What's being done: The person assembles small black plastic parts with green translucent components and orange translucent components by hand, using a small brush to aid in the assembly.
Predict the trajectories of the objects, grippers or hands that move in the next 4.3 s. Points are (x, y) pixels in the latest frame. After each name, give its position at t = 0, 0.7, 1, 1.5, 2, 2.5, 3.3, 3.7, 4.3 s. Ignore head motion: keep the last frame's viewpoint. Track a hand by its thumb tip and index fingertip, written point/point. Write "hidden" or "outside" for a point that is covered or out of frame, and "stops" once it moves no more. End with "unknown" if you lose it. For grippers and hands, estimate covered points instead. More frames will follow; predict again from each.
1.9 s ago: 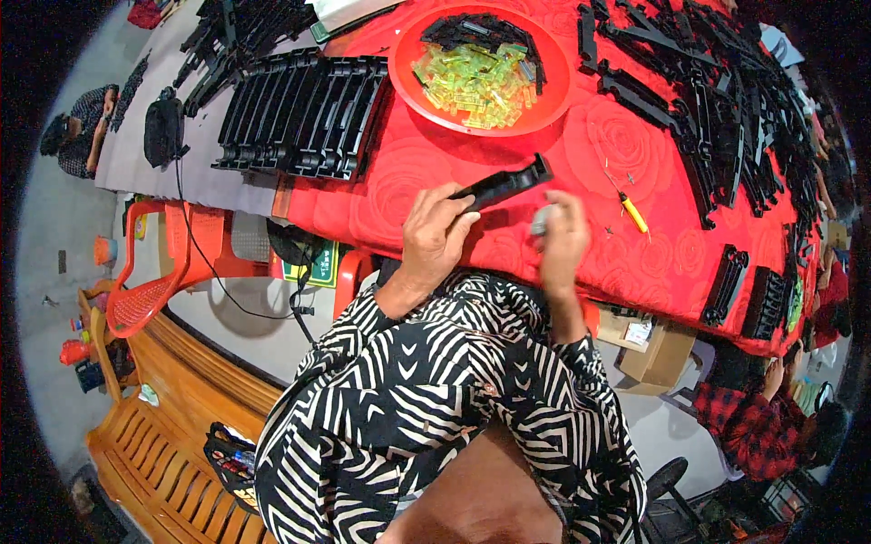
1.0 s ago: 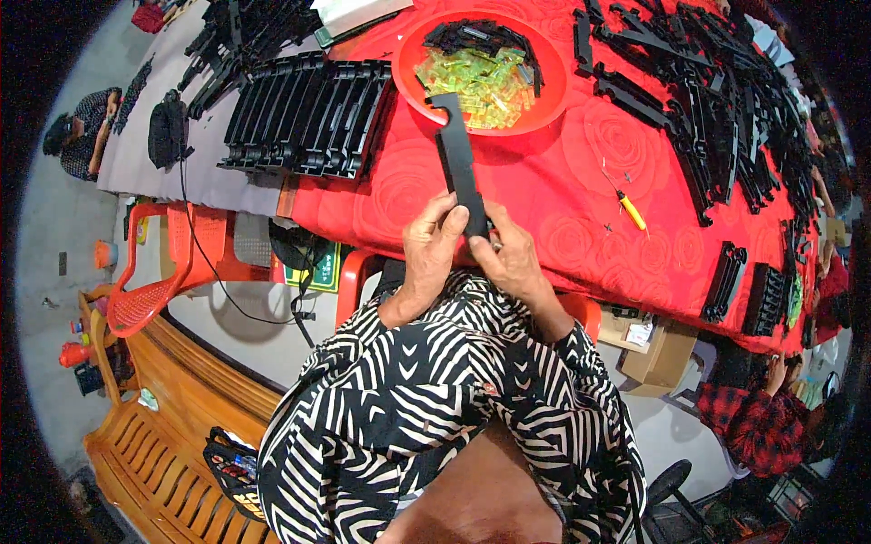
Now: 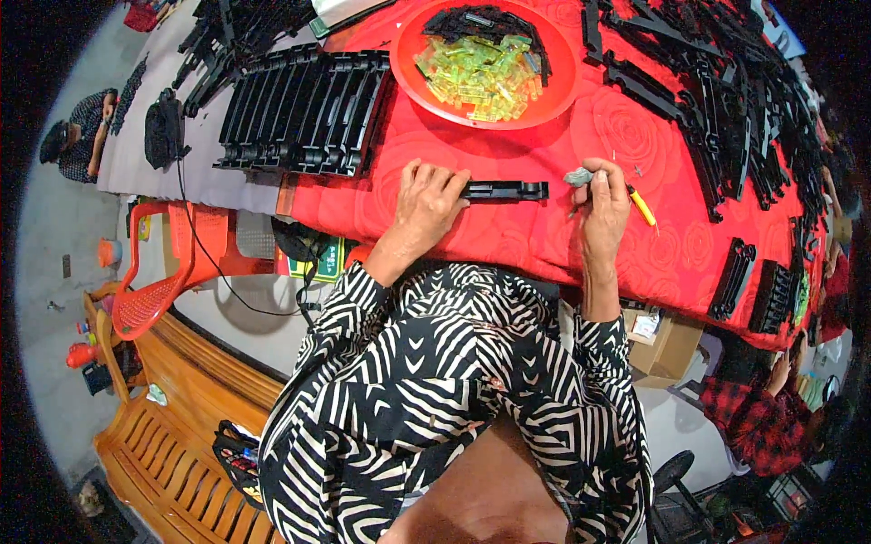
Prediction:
small tool with gray wrapped handle: (578, 180) (530, 184) (521, 183) (522, 181) (522, 183) (516, 178) (509, 182) (528, 176) (522, 178)
left hand: (462, 204)/(466, 172) (476, 185)/(466, 180) (480, 189)/(469, 182) (480, 192)/(470, 186) (481, 194)/(470, 186) (483, 191)/(471, 184) (484, 190)/(470, 182) (479, 184)/(471, 176) (487, 187)/(477, 170)
right hand: (597, 169)/(584, 162) (554, 157)/(529, 152) (538, 156)/(522, 153) (537, 159)/(524, 155) (540, 161)/(528, 156) (533, 157)/(517, 154) (526, 159)/(511, 157) (543, 154)/(529, 150) (533, 153)/(521, 149)

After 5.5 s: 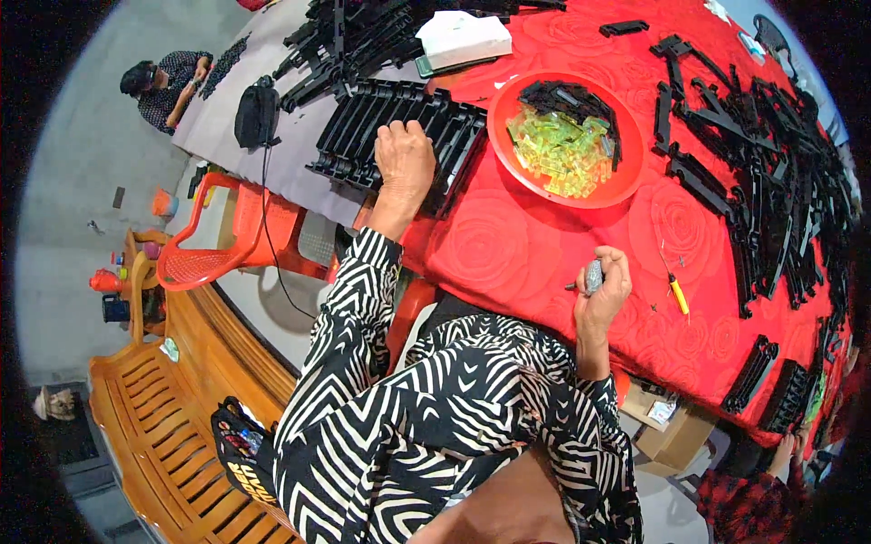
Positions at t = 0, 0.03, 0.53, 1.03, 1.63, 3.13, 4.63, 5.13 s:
long black plastic housing: (695, 185) (695, 185) (695, 185) (695, 185) (689, 183) (553, 254) (561, 255) (564, 254)
small tool with gray wrapped handle: (592, 276) (592, 276) (588, 277) (614, 271) hidden hidden hidden (605, 147)
left hand: (428, 141)/(414, 134) (427, 140)/(414, 134) (414, 137)/(407, 133) (462, 167)/(446, 176) (529, 271)/(512, 275) (530, 258)/(529, 233) (532, 257)/(530, 236) (529, 252)/(528, 225)
right hand: (613, 255)/(603, 252) (612, 254)/(602, 252) (601, 252)/(596, 253) (633, 250)/(625, 247) (691, 190)/(696, 185) (579, 234)/(585, 232) (563, 175)/(567, 176) (584, 173)/(592, 169)

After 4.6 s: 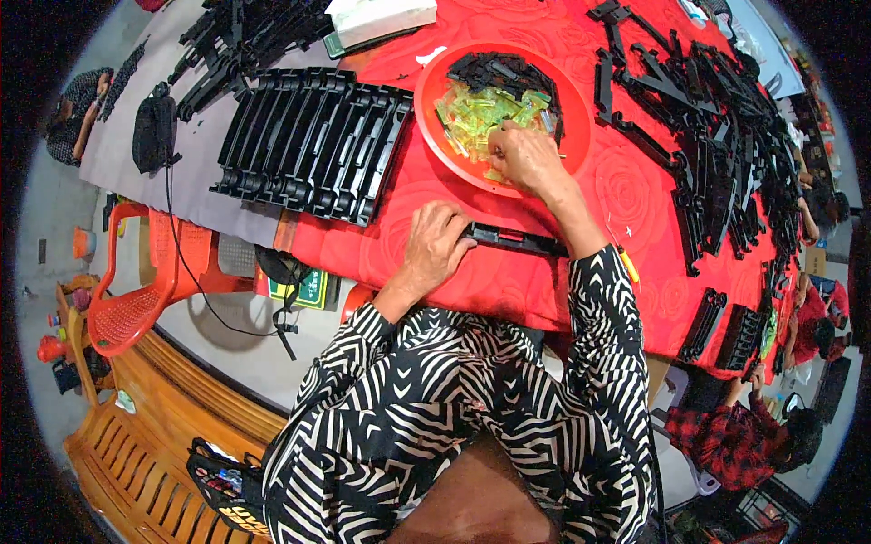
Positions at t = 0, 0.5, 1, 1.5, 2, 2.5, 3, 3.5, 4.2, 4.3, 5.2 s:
small tool with gray wrapped handle: hidden (547, 123) (521, 270) (559, 258) hidden hidden hidden (539, 262) (542, 249) (546, 249) hidden
green translucent insert: hidden hidden (492, 282) (526, 240) (512, 241) (509, 245) (511, 243) (513, 242) (510, 237) stops
left hand: (471, 243)/(467, 222) (467, 239)/(463, 212) (487, 284)/(488, 275) (492, 262)/(489, 239) (497, 252)/(497, 233) (497, 253)/(501, 236) (495, 250)/(498, 235) (494, 249)/(496, 237) (497, 242)/(496, 225) (495, 239)/(495, 221) (500, 230)/(493, 222)
right hand: (497, 151)/(500, 152) (525, 152)/(532, 147) (494, 296)/(504, 284) (537, 251)/(540, 245) (527, 241)/(530, 240) (521, 245)/(522, 239) (528, 258)/(520, 242) (525, 249)/(524, 240) (521, 233)/(527, 243) (525, 232)/(531, 242) (516, 245)/(519, 234)

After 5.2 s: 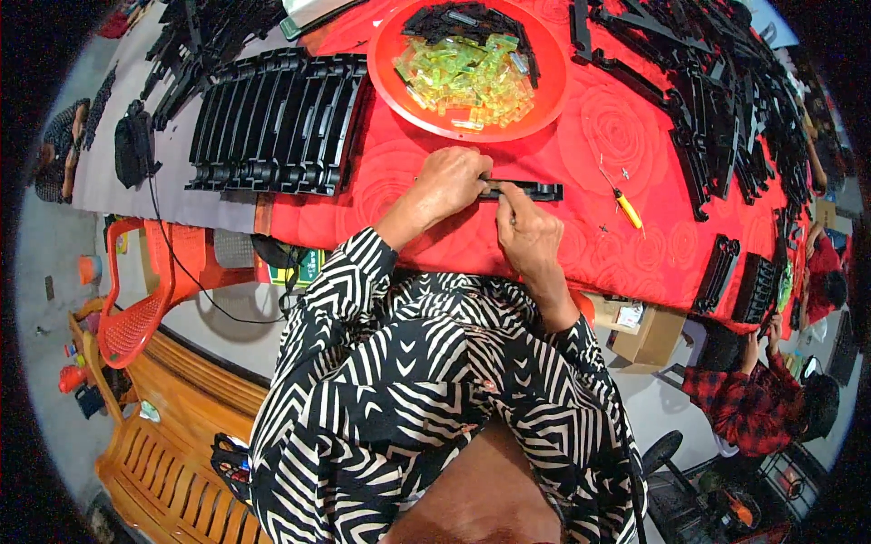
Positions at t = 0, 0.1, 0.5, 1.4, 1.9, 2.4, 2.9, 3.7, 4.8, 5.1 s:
small tool with gray wrapped handle: hidden hidden hidden hidden (513, 214) (555, 211) (602, 148) (579, 85) (575, 162) (530, 220)
small black plastic clip: hidden hidden hidden hidden hidden hidden hidden hidden (536, 139) (496, 228)
left hand: (484, 185)/(476, 178) (482, 184)/(475, 177) (472, 182)/(468, 175) (472, 180)/(469, 175) (478, 184)/(472, 168) (486, 198)/(493, 186) (479, 200)/(495, 188) (483, 199)/(480, 192) (489, 204)/(478, 183) (485, 220)/(476, 216)
right hand: (502, 198)/(504, 186) (500, 202)/(500, 187) (507, 204)/(506, 182) (503, 206)/(493, 181) (503, 210)/(502, 182) (543, 196)/(538, 185) (591, 126)/(583, 118) (529, 59)/(539, 59) (544, 147)/(552, 146) (506, 232)/(515, 228)

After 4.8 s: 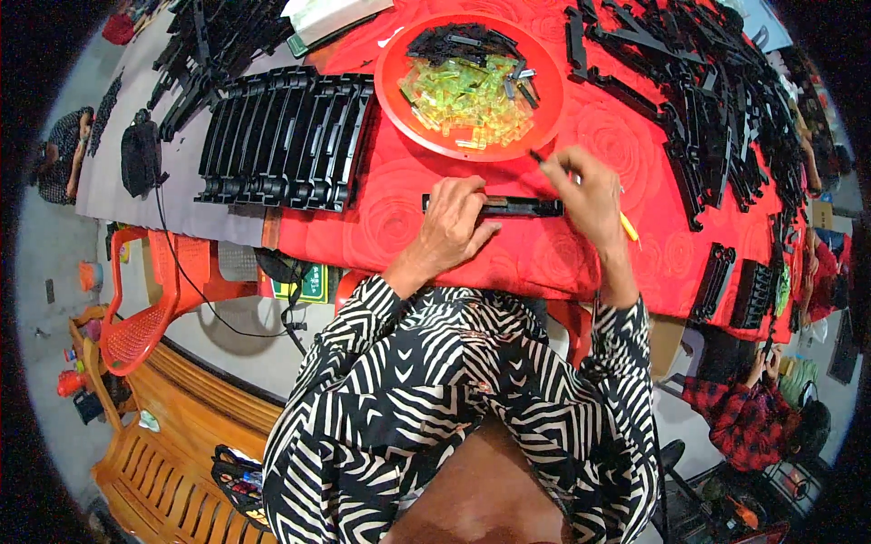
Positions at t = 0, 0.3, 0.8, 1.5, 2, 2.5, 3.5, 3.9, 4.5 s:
small tool with gray wrapped handle: (574, 180) (532, 236) (525, 250) (540, 222) (519, 236) (542, 203) (529, 200) (547, 219) (530, 228)
small black plastic clip: (538, 158) (500, 243) (498, 243) (486, 234) (477, 228) (500, 199) stops
left hand: (493, 220)/(482, 199) (489, 235)/(481, 231) (489, 246)/(487, 241) (453, 211)/(454, 203) (465, 222)/(454, 208) (427, 198)/(423, 193) (479, 216)/(488, 198) stops
right hand: (545, 166)/(553, 165) (509, 247)/(517, 243) (505, 243)/(510, 247) (518, 213)/(523, 218) (483, 229)/(489, 233) (520, 197)/(526, 205) (513, 193)/(523, 200) (532, 205)/(532, 205) (523, 219)/(517, 203)

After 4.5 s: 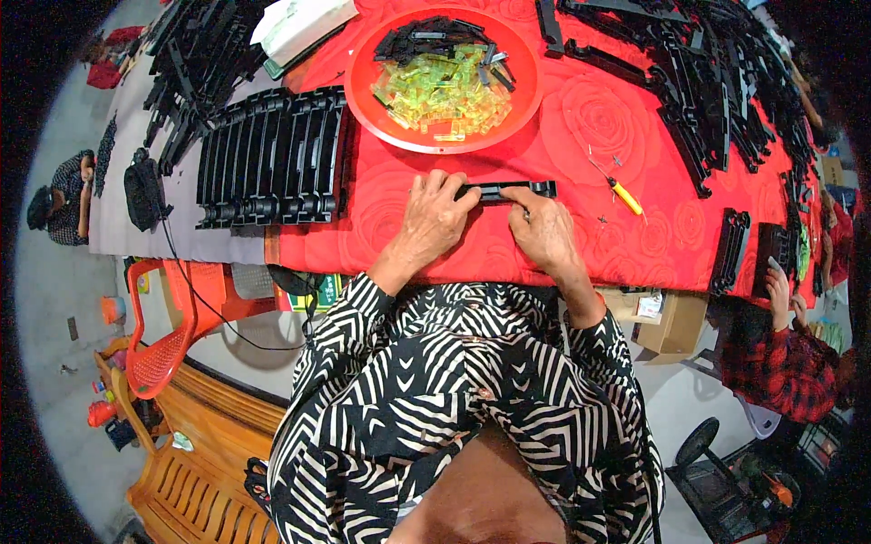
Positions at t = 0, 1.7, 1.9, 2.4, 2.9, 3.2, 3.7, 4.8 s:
long black plastic housing: (489, 192) (485, 193) (483, 193) (484, 192) (483, 193) (482, 195) (484, 192) (468, 222)
small tool with gray wrapped handle: (525, 215) (531, 171) (527, 171) (529, 170) (527, 174) (521, 174) (569, 184) (489, 184)
left hand: (465, 207)/(473, 192) (479, 204)/(480, 196) (477, 204)/(478, 196) (482, 206)/(487, 192) (481, 205)/(484, 196) (481, 206)/(485, 197) (481, 205)/(476, 194) (466, 233)/(449, 212)
right hand: (516, 206)/(509, 191) (548, 146)/(528, 141) (542, 147)/(524, 141) (545, 149)/(529, 145) (545, 152)/(527, 150) (536, 151)/(521, 149) (580, 157)/(571, 148) (475, 166)/(469, 163)

